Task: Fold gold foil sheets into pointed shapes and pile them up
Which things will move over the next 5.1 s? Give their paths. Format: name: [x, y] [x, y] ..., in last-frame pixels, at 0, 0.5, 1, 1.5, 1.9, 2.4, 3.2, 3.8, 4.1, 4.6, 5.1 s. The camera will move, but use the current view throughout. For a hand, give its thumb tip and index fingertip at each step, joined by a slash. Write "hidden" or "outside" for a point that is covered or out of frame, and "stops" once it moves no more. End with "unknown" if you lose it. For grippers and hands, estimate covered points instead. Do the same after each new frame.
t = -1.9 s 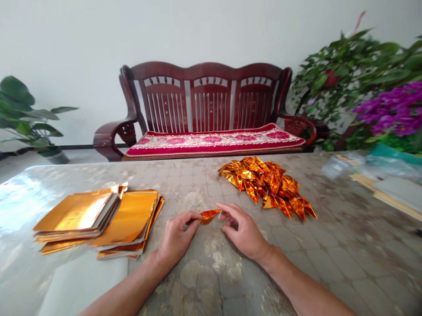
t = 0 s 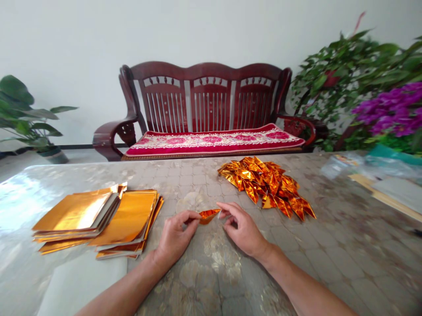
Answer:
small folded gold foil piece: [208, 215] [208, 215] [208, 216] [208, 215] [208, 215] [208, 215] [209, 223] [211, 228] stops
right hand: [230, 225]/[216, 205] [228, 225]/[216, 204] [224, 225]/[216, 204] [223, 226]/[216, 204] [225, 224]/[218, 203] [226, 224]/[218, 203] [222, 224]/[210, 221] [214, 228]/[209, 230] [214, 227]/[209, 228] [214, 229]/[208, 232] [217, 227]/[211, 230]

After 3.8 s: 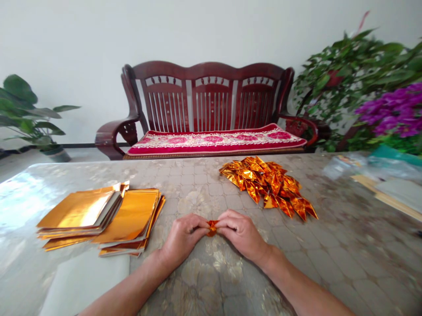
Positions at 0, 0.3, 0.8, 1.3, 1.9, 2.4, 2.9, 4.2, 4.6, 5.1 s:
small folded gold foil piece: [212, 227] [211, 228] [211, 229] [212, 230] [211, 229] [208, 215] [206, 213] [211, 223] [212, 227] [211, 229]
left hand: [209, 227]/[211, 231] [207, 227]/[209, 229] [208, 228]/[210, 232] [210, 229]/[210, 232] [208, 228]/[210, 232] [201, 217]/[202, 219] [199, 216]/[201, 216] [205, 224]/[208, 227] [206, 229]/[209, 233] [208, 230]/[209, 235]
right hand: [216, 227]/[211, 229] [216, 226]/[210, 227] [216, 229]/[210, 231] [218, 226]/[213, 229] [217, 228]/[211, 229] [223, 230]/[214, 201] [218, 228]/[216, 201] [222, 231]/[213, 224] [217, 233]/[211, 234] [214, 231]/[211, 235]

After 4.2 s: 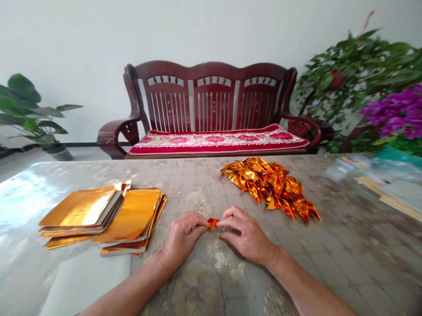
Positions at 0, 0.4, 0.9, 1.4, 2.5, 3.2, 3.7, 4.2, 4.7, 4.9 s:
small folded gold foil piece: [213, 224] [213, 228] [213, 230] [212, 230] [213, 234] [212, 228] [214, 226] [216, 222] [214, 225] [214, 227]
left hand: [206, 224]/[210, 228] [208, 230]/[211, 234] [209, 231]/[211, 236] [210, 233]/[210, 240] [208, 233]/[209, 244] [206, 228]/[209, 232] [207, 227]/[209, 230] [205, 227]/[213, 223] [206, 229]/[209, 232] [207, 230]/[209, 234]
right hand: [224, 232]/[215, 224] [219, 234]/[213, 235] [215, 232]/[213, 235] [215, 231]/[214, 236] [216, 235]/[211, 240] [222, 231]/[214, 233] [222, 228]/[218, 232] [223, 224]/[220, 226] [222, 227]/[218, 230] [222, 229]/[218, 231]

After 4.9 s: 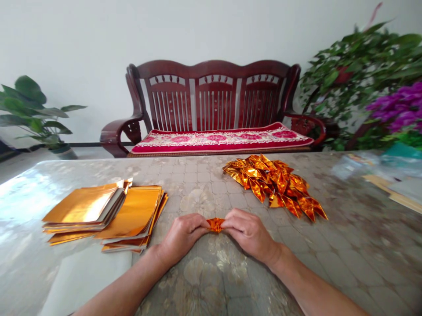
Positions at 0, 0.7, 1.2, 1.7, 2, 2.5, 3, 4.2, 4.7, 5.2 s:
left hand: [208, 228]/[211, 232] [212, 229]/[218, 230] [211, 227]/[217, 227] [209, 223]/[213, 224] [209, 223]/[214, 222] [210, 224]/[213, 223] [211, 225]/[214, 227] [207, 225]/[211, 228] [205, 225]/[209, 232] [200, 224]/[206, 230]

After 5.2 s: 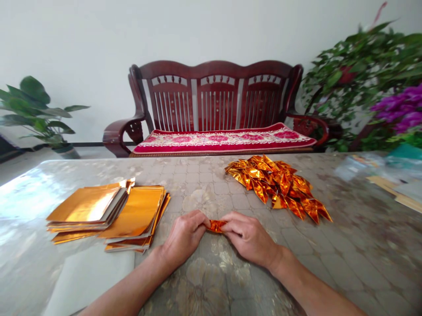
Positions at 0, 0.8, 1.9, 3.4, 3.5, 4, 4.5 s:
small folded gold foil piece: [216, 226] [215, 221] [213, 222] [215, 220] [215, 218] [212, 216] [216, 215]
left hand: [203, 225]/[209, 230] [208, 221]/[213, 221] [212, 221]/[204, 216] [209, 212]/[207, 207] [207, 209]/[205, 204] [201, 205]/[203, 200] [203, 220]/[210, 215]
right hand: [226, 229]/[218, 233] [221, 223]/[214, 226] [223, 223]/[217, 227] [224, 212]/[219, 218] [230, 213]/[222, 210] [230, 219]/[220, 218] [228, 217]/[222, 218]

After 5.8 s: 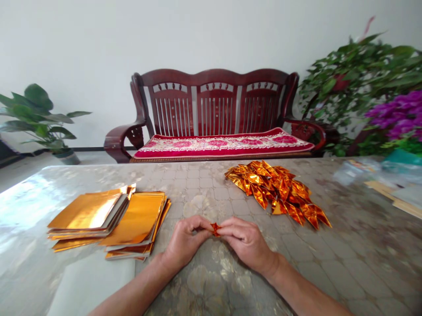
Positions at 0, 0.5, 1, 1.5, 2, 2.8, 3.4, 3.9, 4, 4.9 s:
small folded gold foil piece: [215, 229] [215, 230] [215, 230] [216, 233] [216, 239] [218, 245] [217, 234] [216, 227] [215, 226] hidden
left hand: [214, 230]/[215, 233] [213, 232]/[213, 234] [213, 233]/[212, 234] [214, 234]/[214, 236] [219, 242]/[213, 244] [223, 250]/[217, 252] [214, 235]/[218, 238] [212, 230]/[216, 232] [211, 229]/[215, 231] [210, 236]/[218, 238]
right hand: [222, 233]/[213, 235] [221, 232]/[213, 232] [222, 233]/[214, 233] [220, 234]/[214, 234] [218, 241]/[216, 243] [217, 251]/[218, 254] [223, 238]/[216, 239] [222, 233]/[213, 230] [222, 232]/[213, 230] [219, 237]/[210, 237]

